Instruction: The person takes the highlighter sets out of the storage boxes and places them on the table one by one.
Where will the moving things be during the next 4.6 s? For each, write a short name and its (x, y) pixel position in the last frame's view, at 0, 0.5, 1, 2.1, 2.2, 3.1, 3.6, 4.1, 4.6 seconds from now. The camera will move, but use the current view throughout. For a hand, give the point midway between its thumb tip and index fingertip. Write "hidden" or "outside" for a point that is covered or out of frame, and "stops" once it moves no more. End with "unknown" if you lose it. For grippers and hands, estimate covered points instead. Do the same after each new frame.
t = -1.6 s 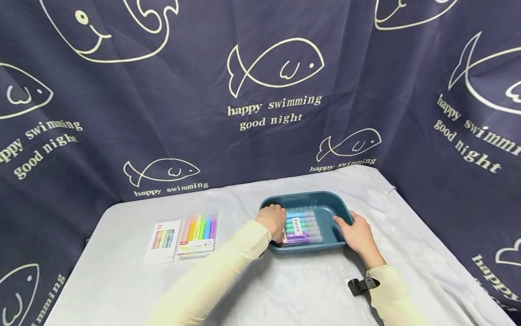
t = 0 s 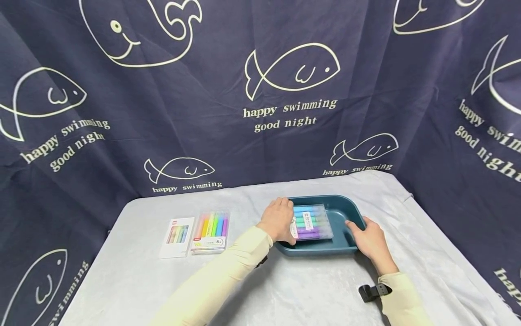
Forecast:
clear pack of blue, green and purple highlighters: (309, 223) (308, 216) (303, 213) (274, 205) (271, 205) (249, 211) (247, 221) (249, 223) (251, 224)
left hand: (298, 227) (294, 222) (291, 219) (265, 218) (263, 218) (247, 227) (245, 235) (248, 236) (255, 229)

